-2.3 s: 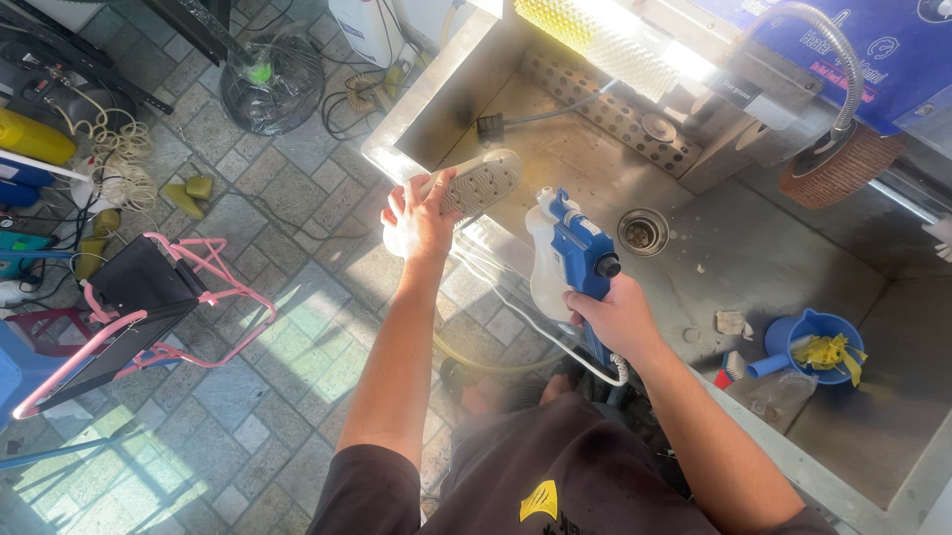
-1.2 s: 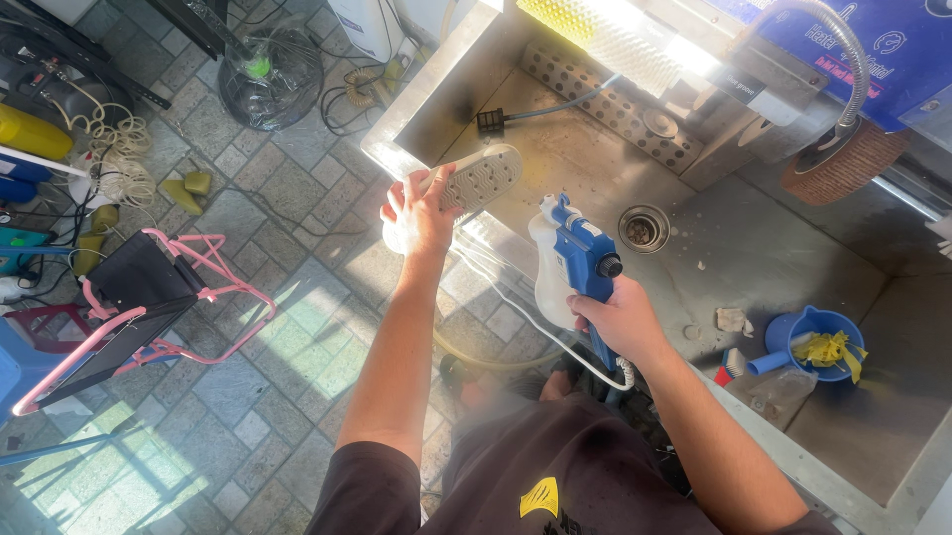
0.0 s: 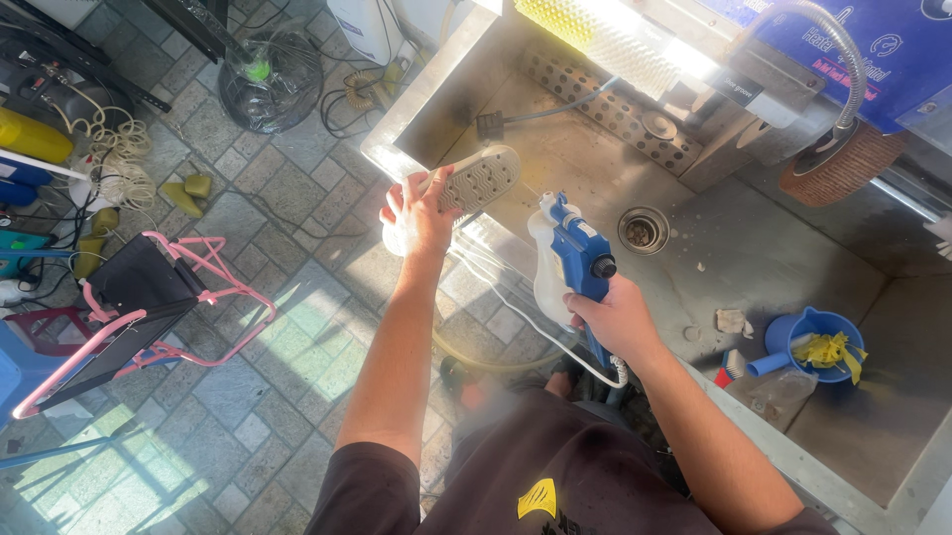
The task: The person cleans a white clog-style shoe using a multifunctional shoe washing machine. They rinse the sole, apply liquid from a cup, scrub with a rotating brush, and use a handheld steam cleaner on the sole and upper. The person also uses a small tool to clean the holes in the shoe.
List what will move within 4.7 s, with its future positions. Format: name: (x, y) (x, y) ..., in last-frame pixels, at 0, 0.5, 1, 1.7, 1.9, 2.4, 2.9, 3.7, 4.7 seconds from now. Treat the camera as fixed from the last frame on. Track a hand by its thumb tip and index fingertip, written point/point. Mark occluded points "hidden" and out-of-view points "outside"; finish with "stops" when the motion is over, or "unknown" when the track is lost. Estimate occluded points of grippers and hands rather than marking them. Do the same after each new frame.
beige slide sandal: (455, 189) (457, 189) (457, 190) (458, 191) (457, 190) (458, 185) (457, 188) (411, 196) (369, 180)
blue spray gun with white tank: (571, 259) (571, 261) (565, 264) (562, 267) (561, 268) (581, 280) (602, 302) (608, 327) outside
left hand: (460, 217)/(448, 171) (460, 217)/(448, 171) (460, 218)/(449, 171) (461, 217)/(450, 170) (461, 215)/(451, 168) (434, 196)/(422, 175) (419, 201)/(417, 183) (402, 211)/(414, 216) (346, 176)/(412, 165)
right hand: (567, 298)/(572, 287) (566, 300)/(570, 289) (564, 305)/(569, 296) (563, 309)/(567, 300) (561, 311)/(566, 301) (578, 325)/(578, 312) (589, 341)/(589, 322) (604, 360)/(600, 331) (383, 51)/(401, 31)

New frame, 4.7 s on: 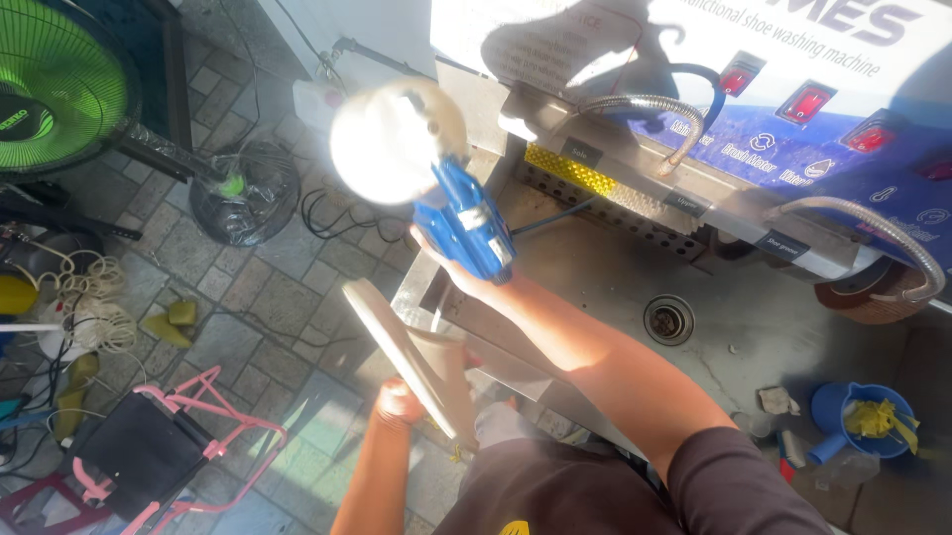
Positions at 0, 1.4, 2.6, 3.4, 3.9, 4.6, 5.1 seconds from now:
beige slide sandal: (421, 367) (486, 258) (675, 341) stops
blue spray gun with white tank: (439, 186) outside outside outside hidden hidden hidden
white sponge block: hidden hidden outside (681, 349) (774, 447) (729, 432) (704, 422)
black folding utility knife: hidden outside hidden hidden (843, 390) (802, 392) (774, 388)
left hand: (405, 384)/(460, 336) (479, 285)/(480, 235) (728, 371)/(712, 353) (685, 333)/(673, 324) (817, 415)/(803, 391) (764, 395)/(759, 380) (730, 381)/(726, 370)
right hand: (417, 239)/(430, 213) outside outside unknown

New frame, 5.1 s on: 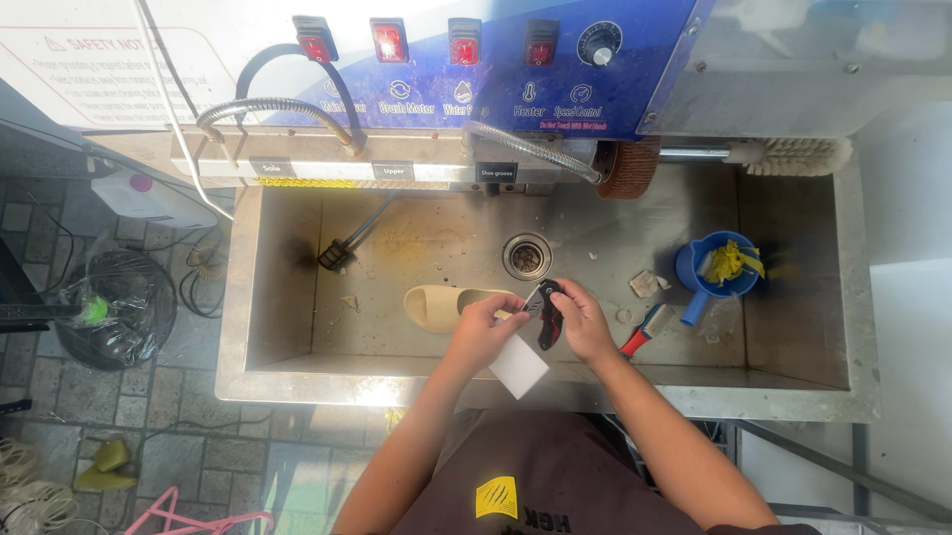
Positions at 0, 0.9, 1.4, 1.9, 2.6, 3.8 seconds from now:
white sponge block: (516, 364) (514, 290) (520, 284) (517, 284) (499, 264) (516, 289)
black folding utility knife: (547, 312) (536, 300) (534, 300) (530, 299) (530, 306) (567, 292)
left hand: (526, 317)/(524, 308) (497, 280)/(491, 274) (510, 296)/(504, 272) (508, 292)/(500, 270) (490, 271)/(481, 251) (497, 287)/(504, 272)
right hand: (555, 295)/(542, 293) (531, 313)/(540, 301) (530, 314)/(543, 308) (527, 316)/(540, 308) (532, 326)/(546, 320) (545, 282)/(555, 286)

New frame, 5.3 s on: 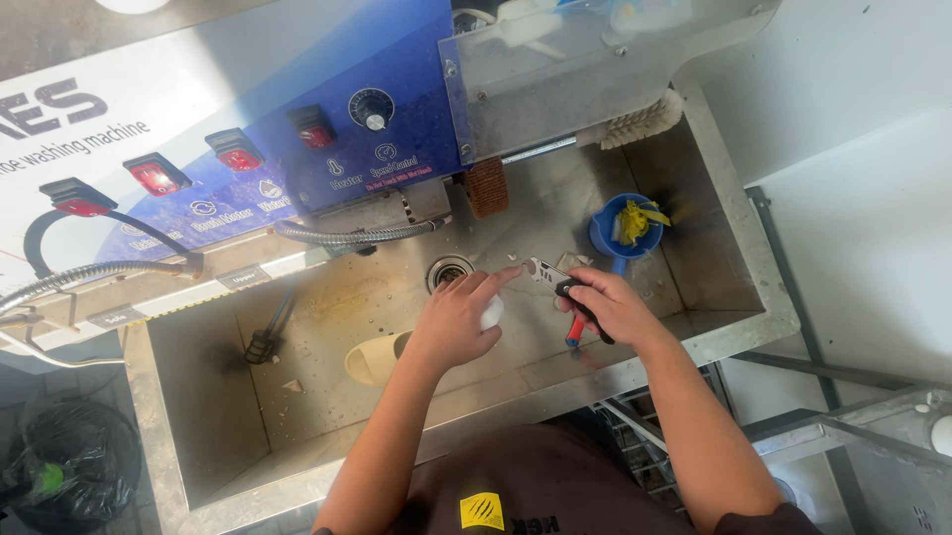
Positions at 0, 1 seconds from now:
white sponge block: (491, 311) (485, 340)
black folding utility knife: (568, 294) (496, 297)
left hand: (491, 330)/(511, 274) (488, 357)/(487, 310)
right hand: (574, 289)/(559, 291) (494, 280)/(475, 264)

